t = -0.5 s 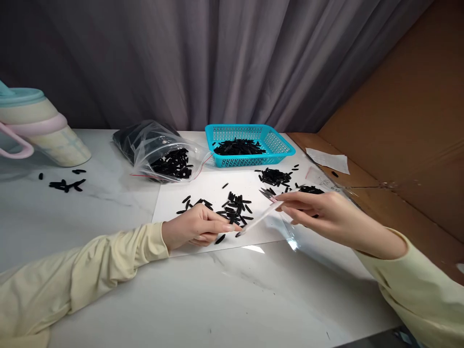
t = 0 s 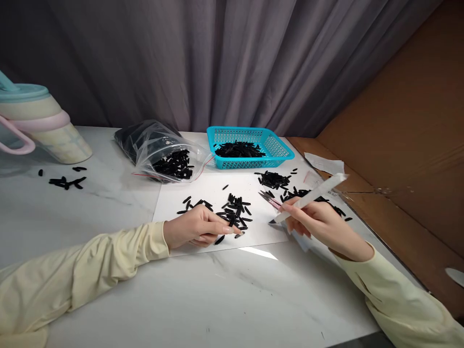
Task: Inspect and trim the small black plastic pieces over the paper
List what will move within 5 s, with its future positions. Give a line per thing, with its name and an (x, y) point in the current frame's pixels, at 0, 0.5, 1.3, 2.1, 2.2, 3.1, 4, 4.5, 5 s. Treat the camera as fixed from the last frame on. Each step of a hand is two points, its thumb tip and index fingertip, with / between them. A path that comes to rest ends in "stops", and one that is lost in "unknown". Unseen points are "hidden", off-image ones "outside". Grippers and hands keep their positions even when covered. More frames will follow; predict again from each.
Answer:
white pen-shaped trimming tool: (308, 198) (306, 214) (268, 261) stops
handful of black plastic pieces: hidden (236, 144) hidden (202, 214) (201, 215) (193, 227) hidden hidden hidden
left hand: (233, 230)/(236, 240) (249, 144)/(247, 143) unknown
right hand: (286, 203)/(296, 231) (277, 208)/(271, 216) (206, 230)/(216, 219) (226, 200)/(230, 215) (226, 200)/(234, 219) (218, 213)/(220, 233) (228, 201)/(226, 206) (227, 207)/(227, 211) (226, 211)/(228, 206)

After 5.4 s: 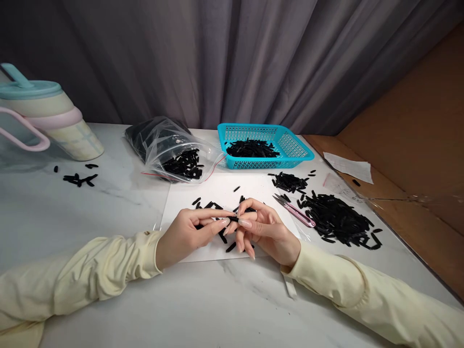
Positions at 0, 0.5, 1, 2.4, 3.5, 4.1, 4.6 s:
left hand: (224, 222)/(233, 215) (223, 219)/(233, 220) (225, 218)/(234, 217) (209, 186)/(226, 195) (232, 225)/(236, 226) (229, 224)/(226, 224) (231, 221)/(229, 217)
right hand: (241, 221)/(243, 216) (237, 228)/(243, 218) (235, 227)/(242, 217) (258, 150)/(252, 147) (239, 217)/(246, 228) (236, 218)/(236, 220) (236, 224)/(232, 218)

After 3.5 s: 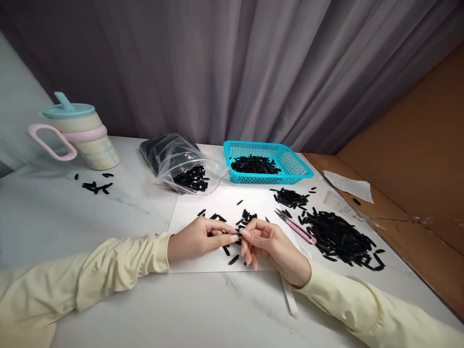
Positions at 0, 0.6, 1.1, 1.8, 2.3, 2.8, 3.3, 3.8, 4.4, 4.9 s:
left hand: (235, 237)/(239, 239) (233, 236)/(230, 236) (235, 233)/(232, 229) (232, 235)/(232, 241) (233, 227)/(230, 232) (232, 227)/(229, 234) (231, 229)/(229, 234) (231, 227)/(228, 233) stops
right hand: (243, 229)/(249, 241) (240, 230)/(239, 232) (240, 236)/(236, 230) (241, 236)/(241, 235) (241, 236)/(240, 228) stops

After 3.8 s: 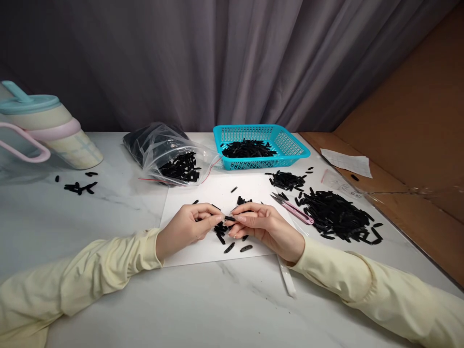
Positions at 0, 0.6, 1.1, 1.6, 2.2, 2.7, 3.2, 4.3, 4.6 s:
left hand: (223, 216)/(221, 222) (225, 214)/(221, 222) (225, 214)/(220, 223) (222, 216)/(221, 220) (224, 220)/(225, 218) (223, 220)/(224, 217) (225, 216)/(226, 214) (212, 193)/(214, 219) (212, 192)/(221, 217)
right hand: (237, 217)/(234, 214) (235, 220)/(232, 214) (235, 219)/(233, 216) (235, 219)/(233, 215) (235, 221)/(235, 213) (236, 222)/(235, 212) (233, 221)/(236, 213) (206, 225)/(198, 228) (203, 237)/(196, 232)

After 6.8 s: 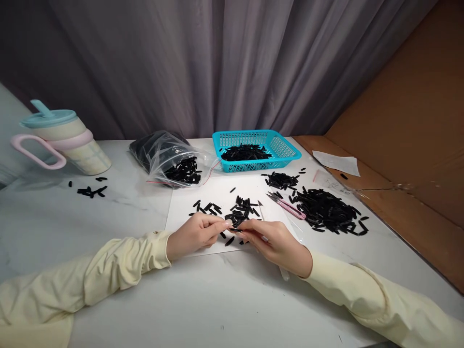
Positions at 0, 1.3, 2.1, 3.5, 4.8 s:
handful of black plastic pieces: hidden (207, 232) (198, 230) (208, 230) (208, 234)
left hand: (232, 223)/(220, 241) (230, 231)/(237, 219) (214, 192)/(205, 225) (230, 230)/(238, 228) (230, 234)/(241, 232)
right hand: (243, 232)/(238, 235) (242, 227)/(241, 236) (208, 227)/(203, 237) (241, 220)/(245, 224) (242, 222)/(246, 227)

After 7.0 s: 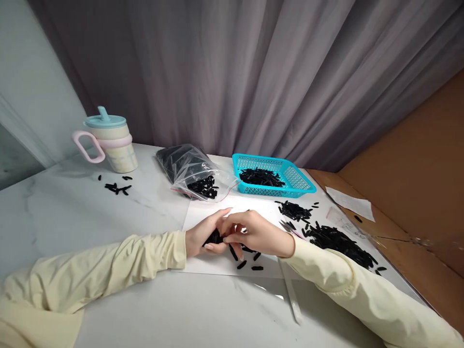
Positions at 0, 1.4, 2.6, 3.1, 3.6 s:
left hand: (233, 208)/(232, 239) (248, 245)/(250, 242) (245, 242)/(250, 241) (247, 247)/(250, 243) (246, 246)/(252, 245)
right hand: (226, 239)/(226, 242) (260, 247)/(257, 247) (259, 249)/(257, 245) (260, 250)/(258, 244) (259, 255)/(257, 248)

